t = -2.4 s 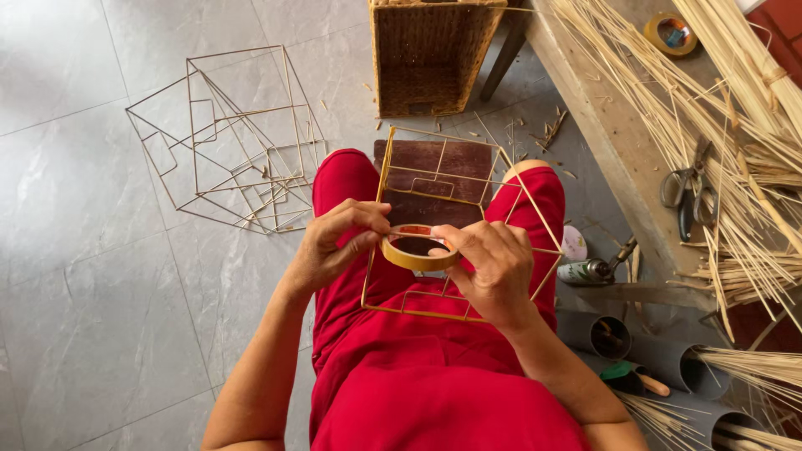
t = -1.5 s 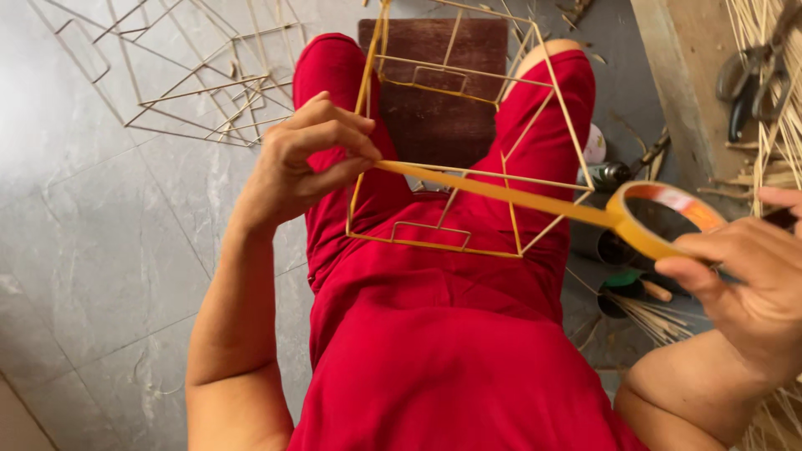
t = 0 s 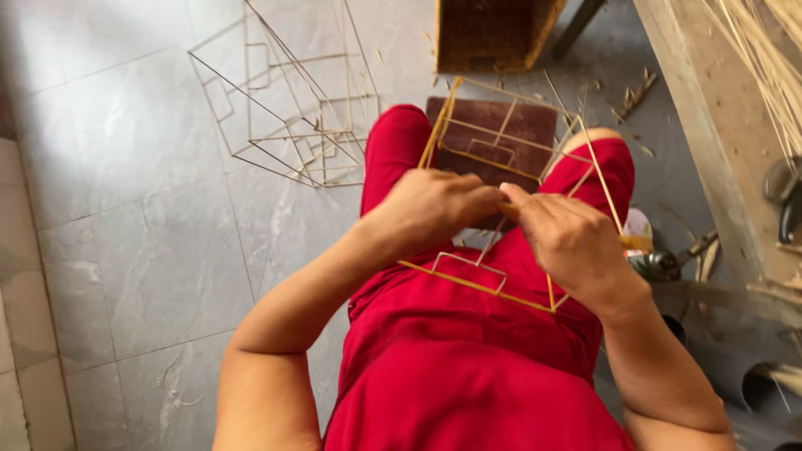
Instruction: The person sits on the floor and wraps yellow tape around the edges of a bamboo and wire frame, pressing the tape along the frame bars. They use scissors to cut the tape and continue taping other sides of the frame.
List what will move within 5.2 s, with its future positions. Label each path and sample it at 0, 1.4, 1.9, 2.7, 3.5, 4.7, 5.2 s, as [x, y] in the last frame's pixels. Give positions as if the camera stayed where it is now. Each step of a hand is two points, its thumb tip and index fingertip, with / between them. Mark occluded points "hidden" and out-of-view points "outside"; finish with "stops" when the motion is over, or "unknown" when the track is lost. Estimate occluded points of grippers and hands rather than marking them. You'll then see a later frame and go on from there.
yellow-taped wire basket frame: [501, 194] [517, 194] [502, 197] [502, 189] [493, 235] [516, 186] [510, 193]
roll of yellow tape: [635, 233] [610, 228] [617, 238] [629, 259] [513, 246] [620, 270] [682, 299]
left hand: [481, 214]/[494, 199] [509, 212]/[497, 200] [504, 214]/[489, 204] [604, 255]/[601, 247] [471, 226]/[446, 217] [418, 183]/[418, 173] [394, 176]/[387, 171]
right hand: [524, 215]/[514, 186] [617, 231]/[608, 202] [552, 224]/[540, 192] [611, 273]/[622, 254] [533, 254]/[554, 243] [647, 326]/[648, 300] [655, 310]/[691, 326]

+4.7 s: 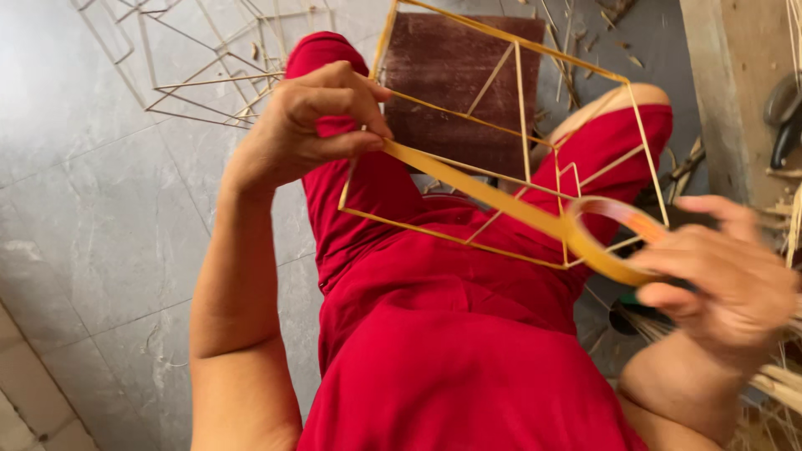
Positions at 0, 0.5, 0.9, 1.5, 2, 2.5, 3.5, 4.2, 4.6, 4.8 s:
yellow-taped wire basket frame: [501, 144] [493, 144] [499, 148] [503, 144] [505, 142] [502, 144] [504, 128] [476, 100] [487, 138] [496, 187]
roll of yellow tape: [619, 241] [672, 247] [672, 228] [668, 227] [665, 227] [657, 220] [644, 209] [655, 215] [662, 220] [641, 248]
left hand: [382, 146]/[381, 134] [352, 138]/[342, 133] [352, 136]/[347, 120] [423, 154]/[418, 143] [510, 174]/[480, 164] [448, 148]/[427, 136] [576, 160]/[570, 144] [605, 213]/[595, 185] [635, 243]/[639, 217] [613, 261]/[630, 240]
right hand: [646, 304]/[645, 266] [642, 258]/[675, 270] [645, 236]/[670, 253] [599, 199]/[590, 176] [536, 176]/[543, 172] [587, 191]/[583, 166] [634, 199]/[640, 168] [603, 210]/[610, 188] [644, 223]/[657, 214] [625, 232]/[638, 222]

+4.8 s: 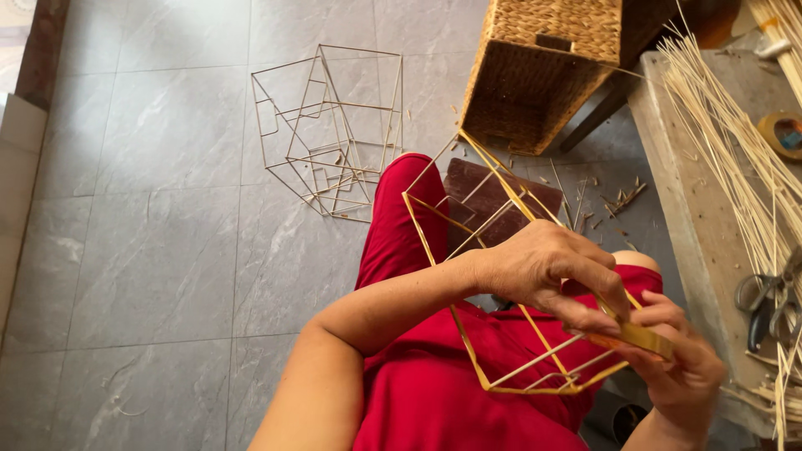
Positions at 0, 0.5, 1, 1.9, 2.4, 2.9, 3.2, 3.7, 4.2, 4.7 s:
yellow-taped wire basket frame: [520, 276] [532, 283] [519, 260] [528, 259] [524, 262] [530, 262] [527, 259] [522, 259] stops
roll of yellow tape: [630, 338] [542, 278] [499, 266] [680, 366] [665, 358] [654, 334] hidden hidden hidden hidden
left hand: [608, 335]/[621, 322] [516, 255]/[529, 247] [467, 249]/[474, 237] [452, 240]/[448, 234] [445, 238]/[443, 236] [454, 242]/[470, 241] [492, 265]/[501, 252] [521, 279]/[518, 266] [509, 265]/[509, 258] [499, 263]/[512, 258]
right hand: [619, 342]/[630, 337] [545, 286]/[568, 289] [497, 298]/[527, 283] [662, 382]/[694, 391] [635, 364]/[668, 377] [629, 331]/[644, 330] [564, 301]/[563, 282] [555, 292]/[553, 277] [575, 310]/[580, 286] [551, 296]/[560, 268]

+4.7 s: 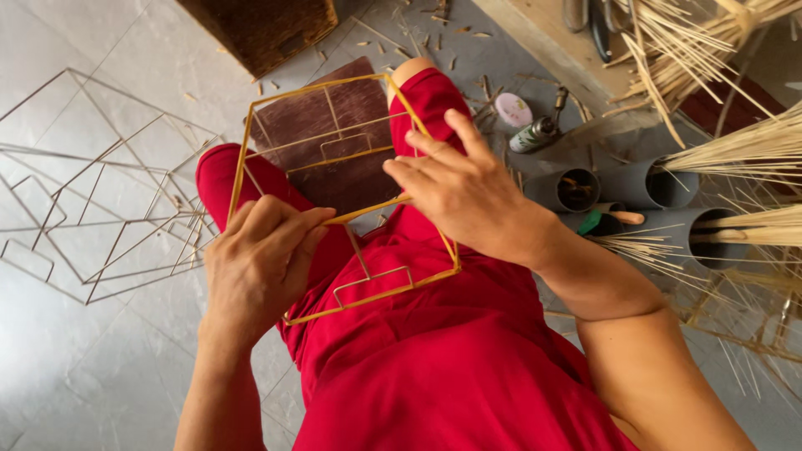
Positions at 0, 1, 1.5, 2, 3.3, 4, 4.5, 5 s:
yellow-taped wire basket frame: [345, 198] [341, 196] [339, 204] [346, 201] [352, 194] [354, 189] [361, 187] [376, 181]
roll of yellow tape: hidden [481, 189] [456, 182] [501, 173] [531, 157] [575, 59] [191, 64] [236, 235]
large metal scissors: [589, 10] [589, 10] outside outside [533, 239] [504, 201] [487, 143] [507, 129]
left hand: [326, 222]/[331, 207] [462, 193]/[434, 204] [476, 185]/[442, 169] [485, 198]/[488, 186] [491, 173]/[502, 160] [525, 85]/[526, 79] [231, 142]/[217, 138] [266, 256]/[263, 248]
right hand: [406, 193]/[390, 162] [589, 31]/[588, 19] [583, 5]/outside outside [521, 278]/[517, 236] [492, 228]/[494, 200] [465, 158]/[474, 137] [490, 136]/[486, 127]

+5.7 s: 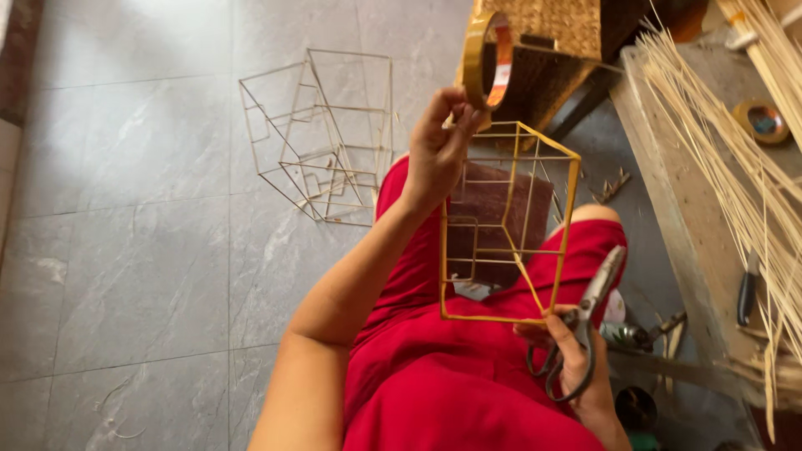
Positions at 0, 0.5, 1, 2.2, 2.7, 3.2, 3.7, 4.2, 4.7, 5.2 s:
yellow-taped wire basket frame: [504, 225] [519, 246] [534, 231] [534, 231] [531, 225] [531, 225] [516, 230] [513, 227] [499, 228] [495, 228]
roll of yellow tape: [489, 60] [518, 102] [548, 224] [556, 278] [666, 293] [610, 271] [605, 276] [609, 278] [617, 279] [627, 266]
large metal scissors: [581, 318] [599, 341] [714, 317] [666, 275] [759, 291] [685, 275] [693, 281] [710, 287] [725, 291] [589, 363]
left hand: [477, 113]/[478, 103] [505, 130]/[507, 121] [491, 254]/[500, 240] [497, 251]/[495, 237] [496, 243]/[490, 236] [500, 253]/[516, 231] [530, 267]/[557, 259] [559, 270]/[550, 254] [593, 264]/[599, 255] [600, 259]/[603, 259]
right hand: [558, 313]/[551, 309] [566, 344]/[558, 347] [646, 312]/[660, 288] [603, 285]/[600, 262] [686, 287]/[705, 260] [631, 273]/[644, 252] [637, 282]/[646, 263] [651, 286]/[661, 267] [655, 284]/[681, 265] [554, 381]/[571, 348]

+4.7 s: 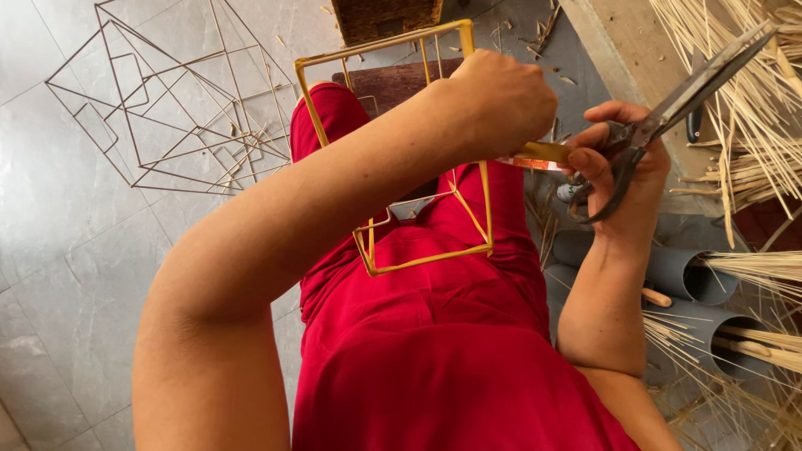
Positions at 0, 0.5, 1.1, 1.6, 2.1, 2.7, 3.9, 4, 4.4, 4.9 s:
yellow-taped wire basket frame: [401, 148] [397, 149] [399, 151] [414, 151] [432, 154] [414, 82] [401, 88] [407, 91] [408, 92] [414, 88]
roll of yellow tape: [539, 157] [548, 136] [574, 118] outside [277, 47] [298, 85] [390, 155] [396, 157] [390, 162] [382, 151]
large metal scissors: [649, 130] [537, 249] [511, 213] [532, 146] [515, 182] [492, 168] [481, 95] [482, 93] [466, 111] [437, 108]
left hand: [512, 148]/[517, 134] [517, 140]/[521, 138] [543, 129]/[549, 122] outside [294, 81]/[287, 63] [326, 112]/[322, 104] [319, 166]/[335, 158] [327, 168]/[355, 169] [333, 168]/[329, 172] [333, 145]/[331, 144]
right hand: [575, 150]/[601, 114] [508, 280]/[517, 241] [491, 232]/[487, 215] [495, 142]/[515, 136] [486, 161]/[501, 161] [464, 164]/[475, 164] [432, 148]/[432, 115] [434, 145]/[431, 114] [415, 156]/[420, 124] [387, 144]/[396, 118]

